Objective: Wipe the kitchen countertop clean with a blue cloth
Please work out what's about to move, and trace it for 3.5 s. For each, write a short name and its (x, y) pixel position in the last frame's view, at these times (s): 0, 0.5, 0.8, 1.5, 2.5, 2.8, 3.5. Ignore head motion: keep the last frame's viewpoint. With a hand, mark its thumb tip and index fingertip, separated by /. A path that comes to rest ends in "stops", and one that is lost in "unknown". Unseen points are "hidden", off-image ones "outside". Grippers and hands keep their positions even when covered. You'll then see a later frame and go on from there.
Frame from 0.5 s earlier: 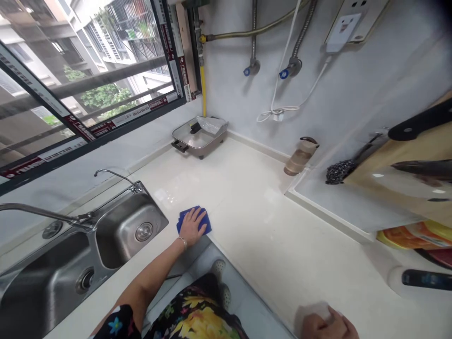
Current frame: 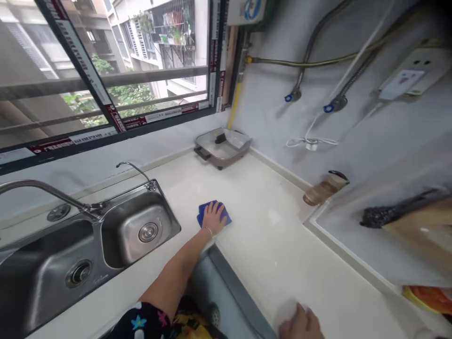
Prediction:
blue cloth: (213, 215) (210, 217) (205, 213) (174, 186) (171, 180) (177, 198) (209, 237)
left hand: (225, 218)/(223, 205) (152, 272)/(154, 253) (111, 300)/(105, 281) (114, 298)/(104, 283) (114, 296)/(109, 288) (114, 295)/(109, 286) (117, 293)/(109, 285)
right hand: (288, 317)/(297, 300) (207, 223)/(210, 212) (201, 220)/(204, 207) (173, 191)/(172, 183) (167, 185)/(167, 178) (176, 204)/(173, 195) (216, 243)/(203, 236)

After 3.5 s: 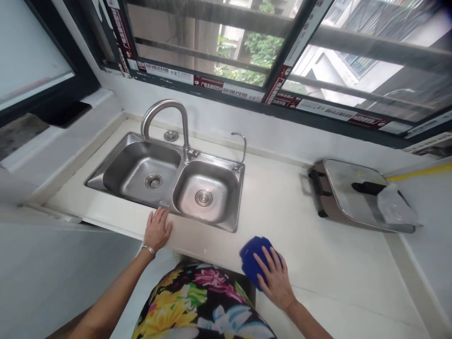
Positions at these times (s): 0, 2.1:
blue cloth: (258, 262) (93, 208)
left hand: (171, 222)/(170, 211) outside
right hand: (260, 273)/(254, 255) (96, 217)/(87, 209)

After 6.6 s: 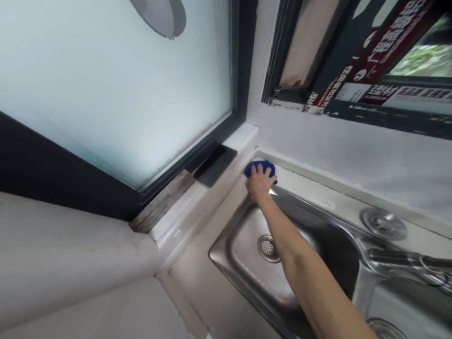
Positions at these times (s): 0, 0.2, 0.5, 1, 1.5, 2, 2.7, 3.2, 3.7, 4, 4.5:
blue cloth: (260, 171) (243, 191) (217, 229) (188, 281) outside outside hidden hidden hidden hidden hidden
right hand: (252, 177)/(252, 167) (238, 199)/(237, 187) (213, 241)/(207, 227) (188, 300)/(179, 289) outside outside unknown

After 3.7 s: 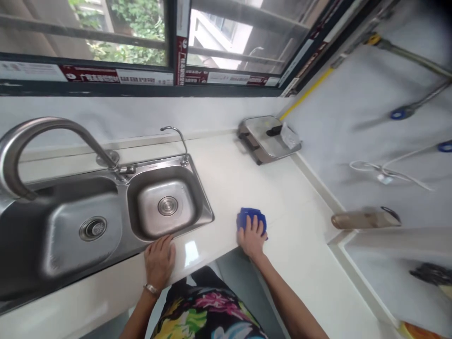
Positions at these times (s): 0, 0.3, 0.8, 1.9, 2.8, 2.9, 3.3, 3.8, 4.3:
blue cloth: (251, 222) (243, 216) (249, 218) (291, 209) (290, 210) (291, 211) (293, 214) (329, 269) (333, 243)
left hand: (173, 246)/(173, 237) (173, 245)/(172, 236) (234, 238)/(238, 226) (291, 197)/(284, 195) (284, 204)/(288, 199) (282, 213)/(286, 209) (296, 220)/(303, 212) (324, 288)/(342, 289) (333, 257)/(346, 259)
right hand: (243, 229)/(249, 217) (231, 223)/(238, 210) (273, 246)/(267, 237) (296, 268)/(286, 261) (309, 307)/(301, 297) (313, 313)/(303, 303) (324, 328)/(319, 315) (321, 323)/(318, 313) (325, 325)/(321, 314)

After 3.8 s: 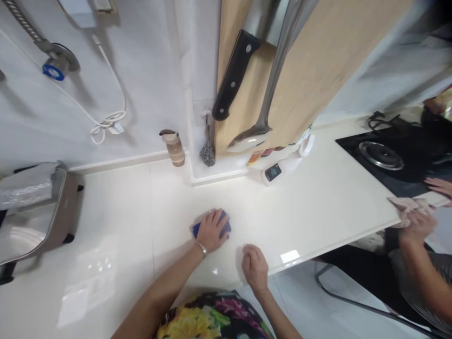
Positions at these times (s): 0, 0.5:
blue cloth: (212, 226) (192, 206)
left hand: (226, 234)/(228, 217) (205, 207)/(208, 195)

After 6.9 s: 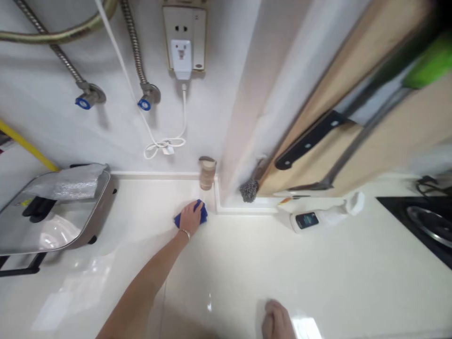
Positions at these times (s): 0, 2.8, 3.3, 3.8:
blue cloth: (191, 215) (96, 300) outside outside
left hand: (199, 212)/(202, 204) (108, 289)/(112, 273) (2, 319)/outside outside

